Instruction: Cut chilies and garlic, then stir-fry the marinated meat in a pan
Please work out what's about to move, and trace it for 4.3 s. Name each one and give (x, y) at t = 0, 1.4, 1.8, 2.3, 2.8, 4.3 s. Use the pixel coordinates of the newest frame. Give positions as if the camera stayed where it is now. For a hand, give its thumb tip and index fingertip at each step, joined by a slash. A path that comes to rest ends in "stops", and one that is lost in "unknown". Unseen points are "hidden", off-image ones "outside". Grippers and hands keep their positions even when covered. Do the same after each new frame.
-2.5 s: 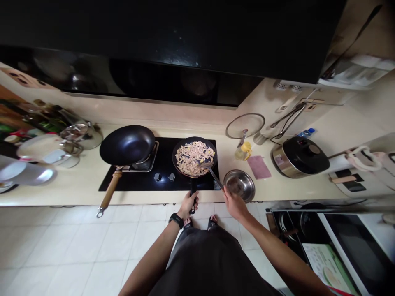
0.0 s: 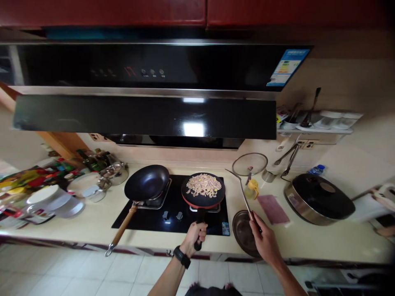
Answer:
black and red frying pan with meat: (203, 191) (201, 197) (201, 198) (201, 198) (200, 198) (202, 194)
metal spatula: (243, 194) (212, 217) (207, 211) (203, 213) (211, 212) (225, 216)
marinated meat strips: (203, 185) (201, 198) stops
left hand: (208, 228)/(203, 227) (207, 239)/(203, 240) (205, 238)/(202, 242) (205, 237)/(201, 242) (205, 238)/(201, 242) (187, 223)/(187, 221)
right hand: (252, 224)/(250, 214) (224, 235)/(221, 223) (217, 225)/(215, 215) (214, 229)/(211, 217) (221, 229)/(219, 219) (237, 235)/(235, 225)

